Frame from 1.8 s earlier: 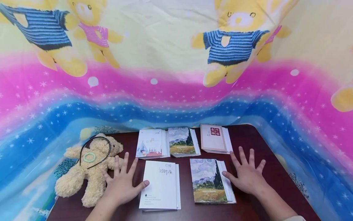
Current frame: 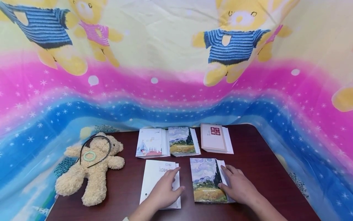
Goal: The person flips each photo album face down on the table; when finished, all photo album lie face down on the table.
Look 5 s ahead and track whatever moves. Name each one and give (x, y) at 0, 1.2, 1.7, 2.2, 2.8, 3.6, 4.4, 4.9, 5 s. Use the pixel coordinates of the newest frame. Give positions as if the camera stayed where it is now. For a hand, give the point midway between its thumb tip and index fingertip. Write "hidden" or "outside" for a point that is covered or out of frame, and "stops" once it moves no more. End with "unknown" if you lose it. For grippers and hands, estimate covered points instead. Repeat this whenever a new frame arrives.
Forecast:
photo album with wheat field painting cover: (208, 180) (208, 180) (209, 180) (210, 178) (210, 177) (207, 175) stops
left hand: (184, 179) (200, 184) (202, 183) (202, 178) (203, 178) (205, 175) (207, 174) (209, 175) (210, 175)
right hand: (222, 177) (220, 179) (219, 180) (218, 180) (217, 179) (213, 178) (209, 175) (210, 169) (210, 168)

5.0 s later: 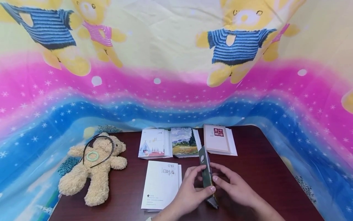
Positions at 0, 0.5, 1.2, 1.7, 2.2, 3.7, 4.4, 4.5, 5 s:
photo album with wheat field painting cover: (207, 176) (211, 176) (219, 175) (224, 176) (225, 177) (223, 181) stops
left hand: (213, 178) (216, 178) (221, 182) (224, 189) (223, 193) (214, 194) stops
right hand: (213, 170) (215, 170) (225, 170) (232, 170) (238, 171) (245, 178) (243, 183) (243, 183) (241, 185)

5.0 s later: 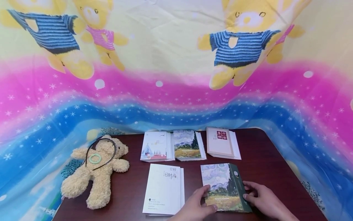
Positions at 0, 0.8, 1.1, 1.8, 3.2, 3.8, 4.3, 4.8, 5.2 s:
left hand: (215, 197) (210, 192) (203, 188) (187, 181) (150, 181) (151, 187) (153, 187) (153, 185) (157, 185)
right hand: (244, 190) (233, 182) (226, 179) (211, 177) (183, 184) (176, 192) stops

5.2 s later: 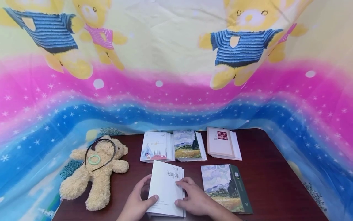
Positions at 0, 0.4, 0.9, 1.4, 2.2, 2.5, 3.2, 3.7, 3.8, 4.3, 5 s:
white photo album with black lettering: (166, 188) (168, 187) (167, 187) (168, 186) (172, 184) (177, 183) (183, 182) (183, 183) (183, 183) (181, 185) (183, 186)
left hand: (157, 186) (160, 184) (161, 182) (166, 180) (171, 179) (175, 179) (180, 180) (182, 182) (183, 182) (185, 184) (177, 186)
right hand: (177, 193) (177, 192) (176, 191) (174, 187) (179, 178) (183, 176) (188, 174) (191, 174) (192, 175) (195, 179) (198, 182)

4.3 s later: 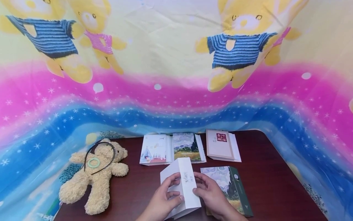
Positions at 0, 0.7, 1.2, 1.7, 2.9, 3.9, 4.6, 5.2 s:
white photo album with black lettering: (180, 187) (182, 189) (182, 189) (180, 190) (176, 193) stops
left hand: (184, 186) (176, 188) (172, 190) (169, 190) (164, 190) (157, 179) (150, 169) (144, 163)
right hand: (194, 181) (197, 184) (200, 186) (198, 189) (194, 191) (187, 174) (181, 162) (172, 155)

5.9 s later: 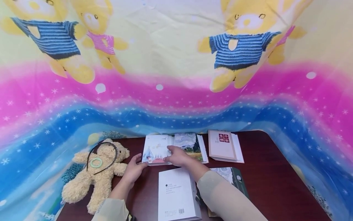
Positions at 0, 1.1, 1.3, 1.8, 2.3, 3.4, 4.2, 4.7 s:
white photo album with pastel castle illustration: (158, 150) (156, 148) (156, 146) (156, 144) (155, 144) (158, 142) (163, 141) (166, 141)
left hand: (145, 158) (144, 154) (145, 152) (147, 149) (149, 147) (159, 145) (165, 147) (167, 150)
right hand: (167, 154) (165, 156) (166, 156) (166, 156) (163, 157) (163, 142) (165, 136) (171, 137)

